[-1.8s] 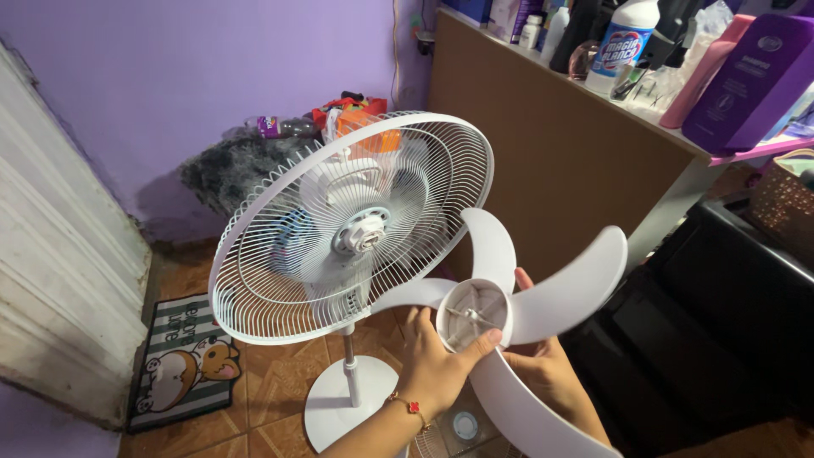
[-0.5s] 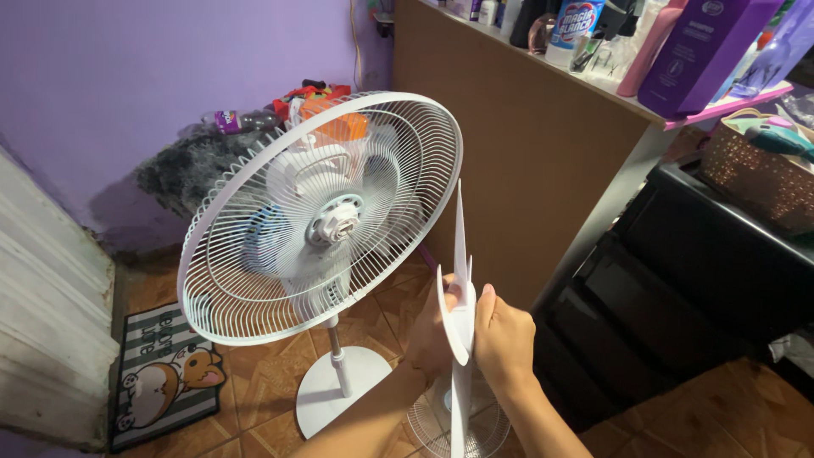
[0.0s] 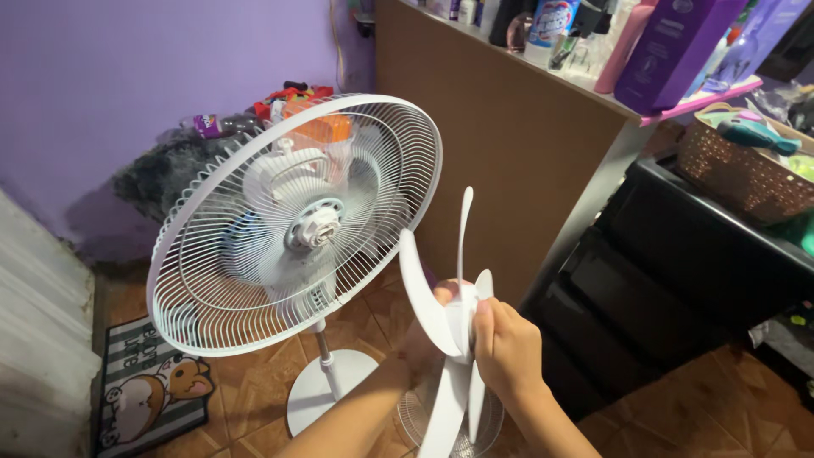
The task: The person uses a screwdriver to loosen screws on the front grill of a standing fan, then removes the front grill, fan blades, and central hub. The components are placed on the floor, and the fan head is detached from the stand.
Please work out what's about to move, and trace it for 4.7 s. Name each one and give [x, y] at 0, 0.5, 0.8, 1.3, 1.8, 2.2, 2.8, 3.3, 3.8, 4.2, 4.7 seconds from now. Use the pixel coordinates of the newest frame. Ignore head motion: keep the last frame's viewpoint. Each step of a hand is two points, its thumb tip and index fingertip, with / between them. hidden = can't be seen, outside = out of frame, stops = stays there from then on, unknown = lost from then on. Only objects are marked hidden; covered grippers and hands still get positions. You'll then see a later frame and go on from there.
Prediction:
white five-blade fan propeller: [460, 323] [469, 322] [476, 320] [495, 313] [486, 315] [488, 327] [494, 366] [466, 393] [455, 409] stops
left hand: [454, 291]/[475, 289] [464, 285]/[487, 288] [472, 279]/[491, 277] [487, 277]/[498, 272] [475, 283]/[497, 285] [471, 286]/[497, 295] [431, 379]/[433, 395] [422, 441]/[417, 443] [414, 440]/[411, 446] [422, 428]/[420, 436] [430, 416]/[426, 422]
right hand: [481, 303]/[482, 321] [491, 304]/[489, 329] [501, 297]/[491, 317] [521, 295]/[501, 321] [527, 287]/[513, 324] [507, 331]/[510, 319] [494, 375]/[503, 365] [466, 402]/[471, 394] [456, 415]/[460, 406] stops

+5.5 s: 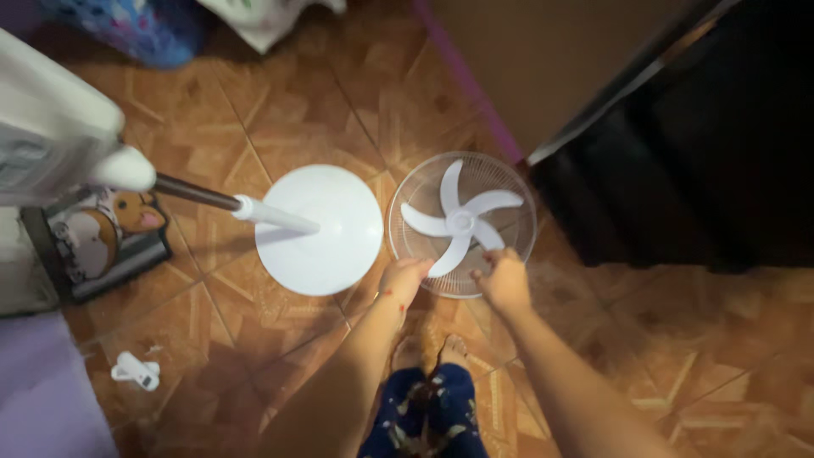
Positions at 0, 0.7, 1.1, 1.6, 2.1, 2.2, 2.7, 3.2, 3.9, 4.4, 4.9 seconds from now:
left hand: [430, 265]/[429, 269] [302, 363]/[336, 322] unknown
right hand: [474, 277]/[486, 261] [406, 391]/[406, 369] unknown

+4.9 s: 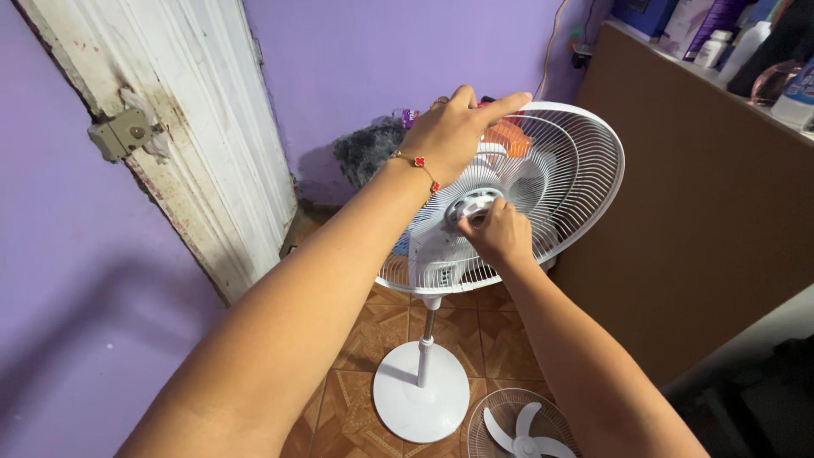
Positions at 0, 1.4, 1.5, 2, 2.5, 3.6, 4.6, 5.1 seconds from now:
right hand: [459, 218]/[494, 211] [468, 211]/[486, 227] [467, 212]/[487, 227] [463, 214]/[493, 217] [478, 229]/[481, 197] [469, 224]/[502, 199] [483, 196]/[479, 215] [464, 212]/[505, 201]

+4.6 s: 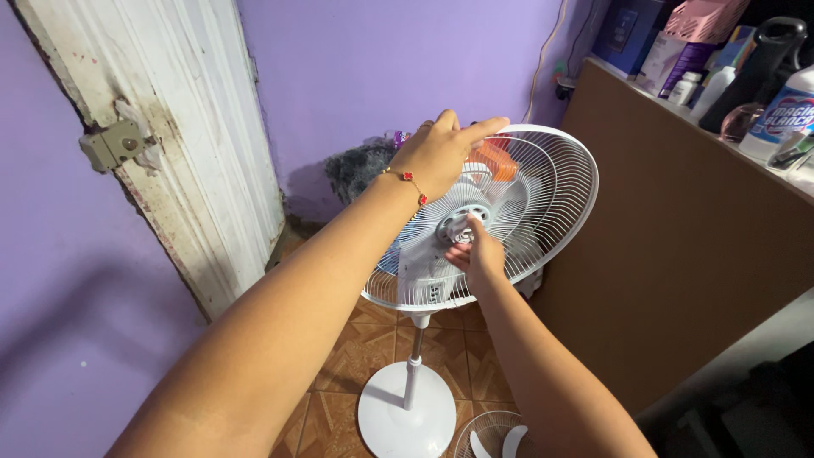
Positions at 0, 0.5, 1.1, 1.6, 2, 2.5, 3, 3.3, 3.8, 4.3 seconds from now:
right hand: [470, 216]/[466, 234] [452, 231]/[491, 221] [466, 219]/[467, 234] [481, 213]/[475, 231] [470, 221]/[470, 226] [466, 220]/[486, 229] [476, 221]/[473, 230] [462, 226]/[486, 225] [450, 229]/[491, 221] [480, 218]/[471, 230]

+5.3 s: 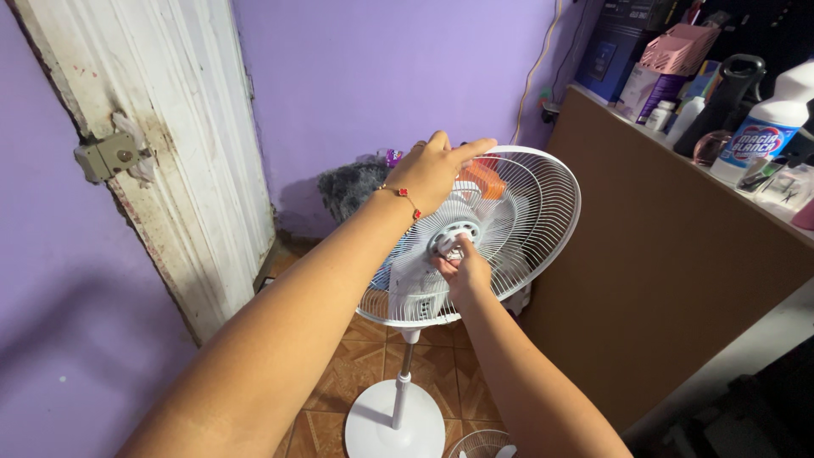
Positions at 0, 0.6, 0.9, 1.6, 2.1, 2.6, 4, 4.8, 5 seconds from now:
right hand: [462, 234]/[455, 244] [445, 253]/[475, 240] [446, 255]/[475, 236] [448, 261]/[472, 233] [453, 244]/[462, 256] [454, 241]/[471, 252] [463, 240]/[477, 237] [472, 234]/[466, 247] [465, 235]/[465, 251]

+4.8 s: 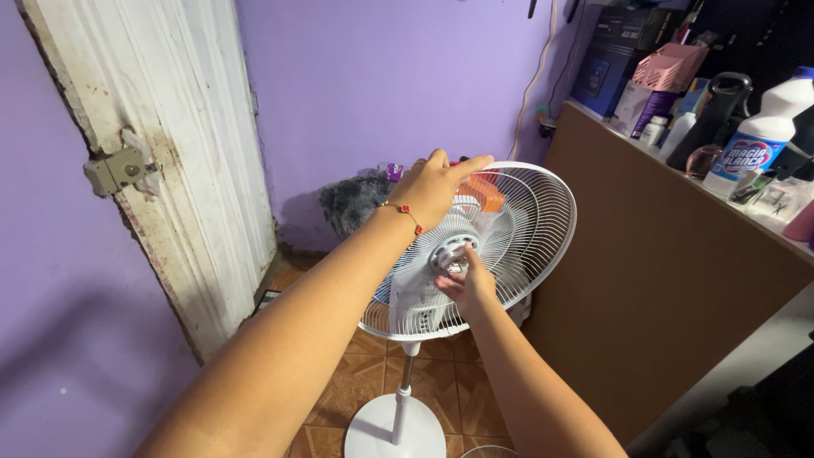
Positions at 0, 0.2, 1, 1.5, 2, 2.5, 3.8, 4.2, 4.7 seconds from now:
white plastic grill lock nut: [457, 261] [456, 261] [459, 257] [454, 259] [458, 255] [452, 260] [459, 261] [460, 280] [467, 272]
right hand: [469, 246]/[464, 258] [463, 246]/[462, 262] [440, 258]/[475, 252] [466, 246]/[457, 259] [442, 258]/[472, 248] [461, 243]/[460, 259] [453, 261]/[475, 252] [477, 272]/[474, 271] [461, 248]/[460, 259]

